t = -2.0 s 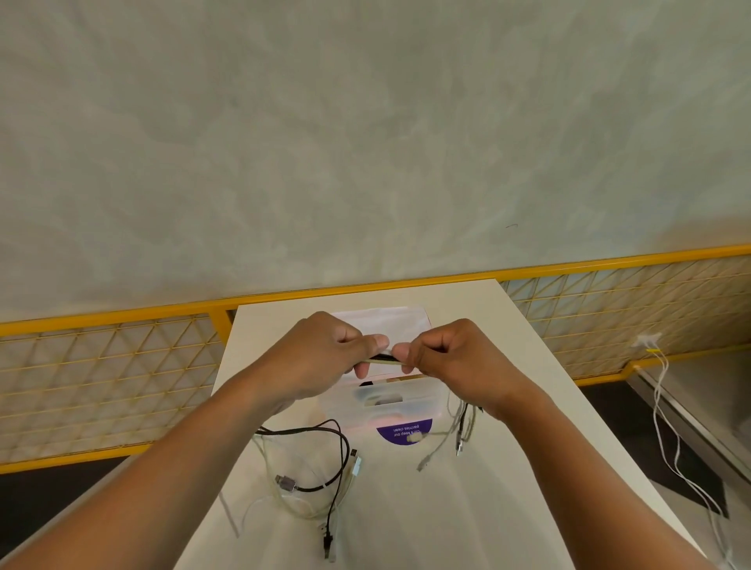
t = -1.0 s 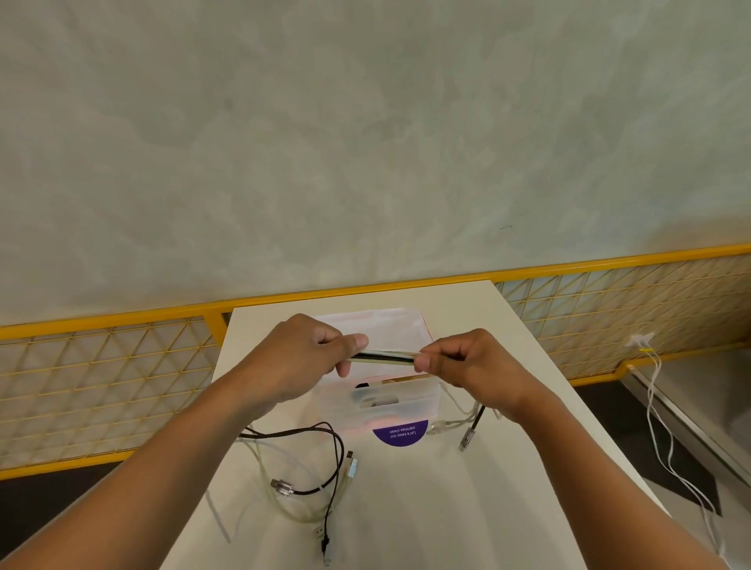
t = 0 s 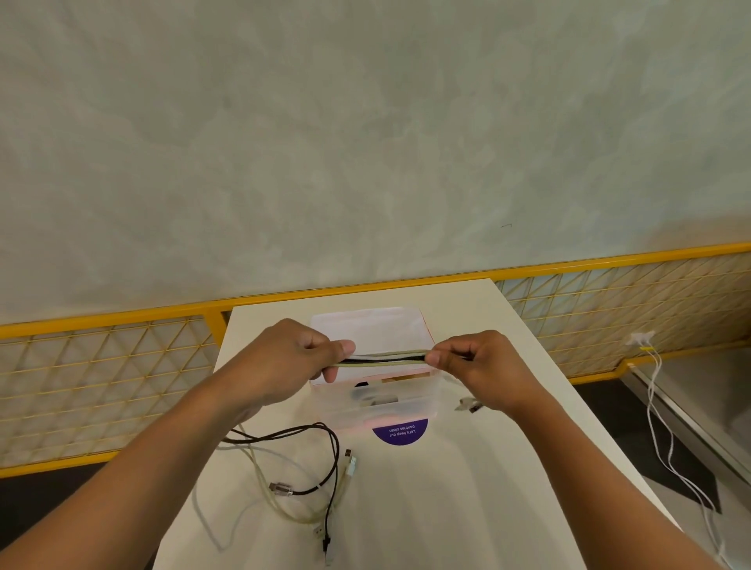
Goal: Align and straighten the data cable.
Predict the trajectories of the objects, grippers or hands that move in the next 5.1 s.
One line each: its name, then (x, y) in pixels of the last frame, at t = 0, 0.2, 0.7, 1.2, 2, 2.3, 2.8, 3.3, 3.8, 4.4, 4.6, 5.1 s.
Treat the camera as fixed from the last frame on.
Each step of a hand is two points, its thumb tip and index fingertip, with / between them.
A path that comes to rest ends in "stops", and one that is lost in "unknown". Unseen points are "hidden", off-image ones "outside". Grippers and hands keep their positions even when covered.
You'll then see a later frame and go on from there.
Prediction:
bundle of black and white data cables: (381, 358) (380, 355) (378, 352) (378, 359) (375, 348) (383, 358) (379, 354) (376, 344) (354, 345) (337, 329) (332, 327) (338, 320)
left hand: (351, 335)/(333, 378) (349, 329)/(332, 373) (340, 327)/(321, 370) (367, 329)/(346, 375) (361, 316)/(329, 365) (399, 325)/(367, 372) (399, 328)/(366, 370) (368, 315)/(339, 362) (340, 324)/(312, 372) (331, 306)/(303, 355) (328, 304)/(304, 349) (336, 293)/(310, 338)
right hand: (429, 353)/(424, 355) (429, 351)/(423, 356) (437, 348)/(432, 350) (399, 352)/(391, 377) (411, 356)/(405, 370) (379, 362)/(379, 378) (382, 359)/(379, 370) (411, 359)/(395, 360) (399, 344)/(393, 353) (417, 338)/(415, 355) (414, 354)/(414, 364) (413, 335)/(406, 347)

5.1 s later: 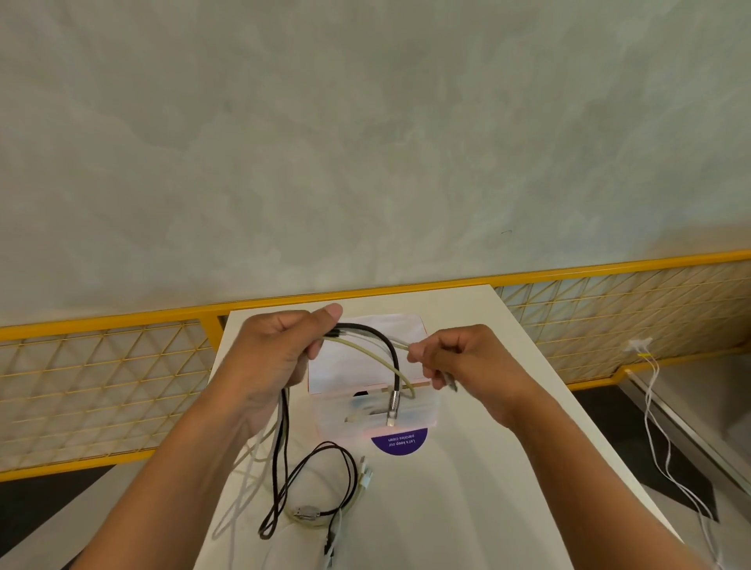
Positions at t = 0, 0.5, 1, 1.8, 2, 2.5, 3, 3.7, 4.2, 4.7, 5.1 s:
bundle of black and white data cables: (340, 331) (324, 327) (326, 332) (337, 334) (331, 327) (342, 331) (368, 340) (328, 298) (326, 295) (322, 289) (316, 277)
left hand: (339, 305)/(311, 351) (326, 304)/(290, 348) (327, 309)/(298, 348) (350, 311)/(314, 350) (329, 306)/(303, 346) (354, 306)/(316, 353) (372, 314)/(343, 362) (325, 278)/(307, 310) (321, 273)/(302, 306) (311, 265)/(295, 315) (306, 255)/(292, 293)
right hand: (416, 347)/(409, 359) (447, 359)/(433, 360) (438, 370)/(442, 372) (437, 376)/(418, 373) (441, 395)/(428, 387) (427, 379)/(418, 378) (429, 378)/(425, 385) (413, 355)/(439, 320) (407, 356)/(417, 337) (405, 346)/(402, 350) (388, 367)/(382, 355)

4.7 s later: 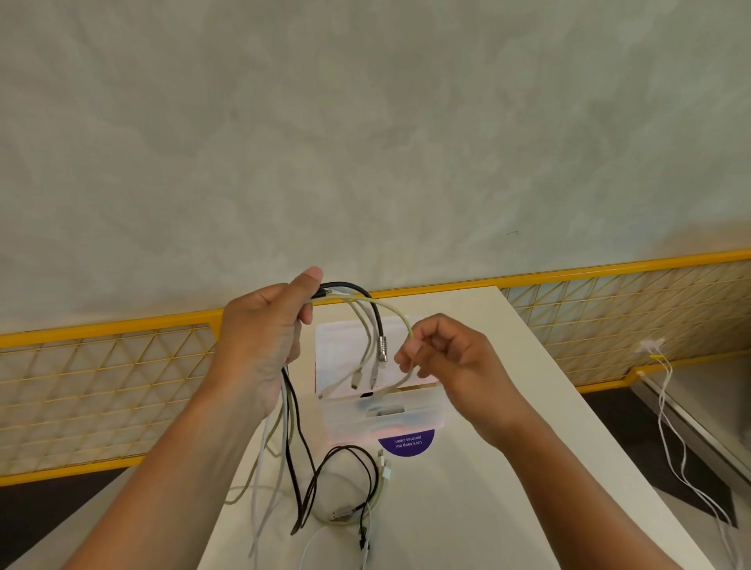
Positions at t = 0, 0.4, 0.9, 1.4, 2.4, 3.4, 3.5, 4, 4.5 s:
bundle of black and white data cables: (326, 290) (321, 279) (321, 280) (306, 288) (308, 293) (324, 302) (323, 302) (333, 316) (320, 306)
left hand: (316, 267)/(301, 315) (310, 257)/(298, 294) (311, 258)/(297, 301) (302, 266)/(286, 303) (299, 266)/(284, 309) (324, 277)/(301, 323) (321, 276)/(300, 322) (332, 292)/(307, 335) (317, 281)/(296, 321)
right hand: (409, 345)/(405, 349) (392, 366)/(386, 355) (393, 338)/(386, 339) (445, 326)/(448, 321) (455, 334)/(439, 336) (445, 355)/(435, 348) (445, 354)/(433, 344) (449, 335)/(441, 325) (460, 352)/(453, 366)

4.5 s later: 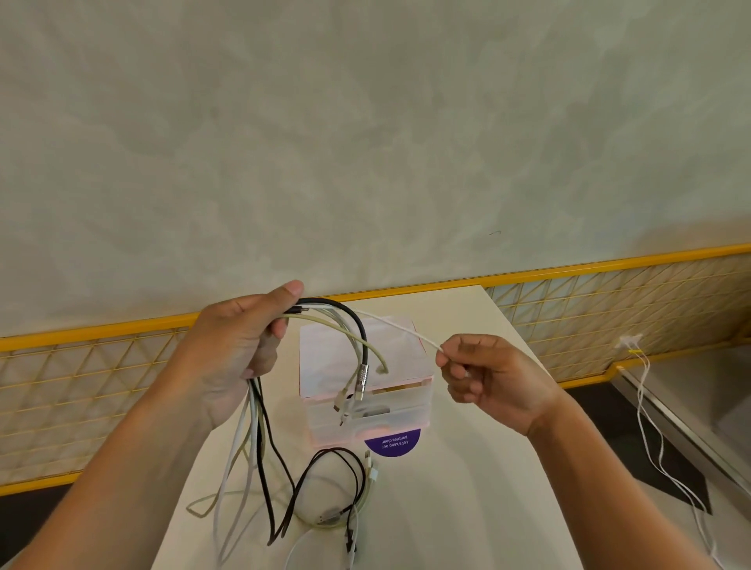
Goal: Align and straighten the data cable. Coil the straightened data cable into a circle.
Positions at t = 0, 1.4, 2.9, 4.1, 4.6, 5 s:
bundle of black and white data cables: (300, 308) (338, 343) (411, 379) (405, 388) (397, 383) (420, 452)
left hand: (297, 283)/(275, 324) (341, 281)/(338, 366) (393, 371)/(404, 402) (363, 417)/(353, 445) (320, 398)/(306, 414) (350, 441)/(351, 451)
right hand: (442, 351)/(435, 366) (345, 358)/(329, 316) (477, 396)/(476, 375) (503, 335)/(490, 336) (515, 355)/(503, 353) (526, 461)/(523, 458)

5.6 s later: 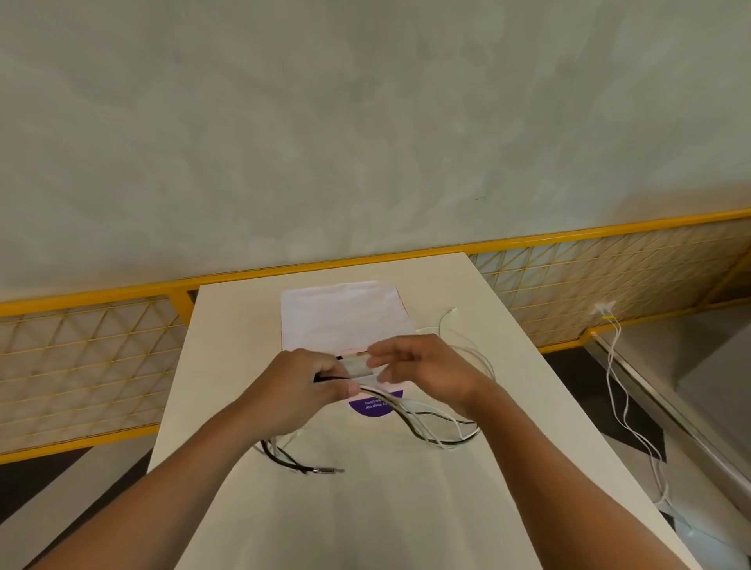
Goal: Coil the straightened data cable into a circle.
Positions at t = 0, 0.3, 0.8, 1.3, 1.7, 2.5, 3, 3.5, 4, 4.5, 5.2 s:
bundle of black and white data cables: (387, 400) (337, 346) (363, 283) (350, 334) (378, 292) (389, 306) (388, 323) (385, 325) (389, 323) (388, 324) (380, 332)
left hand: (360, 382)/(356, 388) (326, 360)/(320, 349) (279, 346)/(292, 359) (329, 335)/(340, 357) (288, 315)/(330, 327) (323, 285)/(338, 305) (331, 287)/(353, 314) (328, 295)/(345, 313) (340, 305)/(335, 294) (328, 303)/(339, 299) (326, 285)/(333, 321)
right hand: (388, 377)/(370, 353) (346, 352)/(334, 359) (390, 299)/(377, 304) (323, 338)/(316, 310) (359, 288)/(341, 289) (373, 314)/(371, 317) (351, 335)/(349, 293) (343, 328)/(337, 296) (354, 318)/(345, 296) (352, 318)/(351, 311) (343, 332)/(330, 320)

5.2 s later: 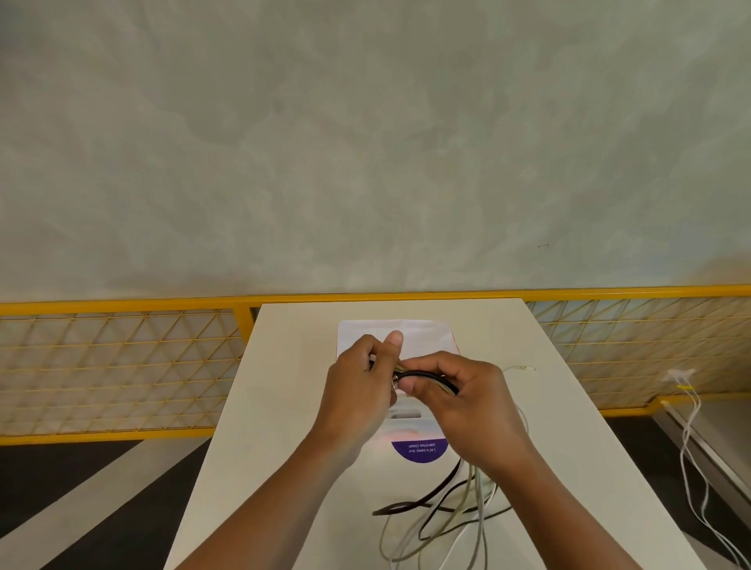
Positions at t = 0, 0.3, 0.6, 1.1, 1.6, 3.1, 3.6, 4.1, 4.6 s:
bundle of black and white data cables: (446, 383) (460, 369) (453, 370) (449, 376) (445, 384) (435, 386) (450, 381) stops
left hand: (396, 329)/(398, 364) (376, 321)/(386, 333) (413, 396)/(398, 336) (397, 379)/(395, 362) (418, 405)/(409, 395) (413, 377)/(406, 411) (411, 366)/(419, 408) (414, 369)/(425, 410) (429, 380)/(427, 408)
right hand: (408, 378)/(397, 364) (422, 366)/(419, 351) (418, 368)/(413, 356) (407, 374)/(402, 355) (406, 389)/(395, 378) (412, 387)/(415, 412) (414, 372)/(405, 384) (418, 376)/(411, 390) (417, 383)/(411, 383)

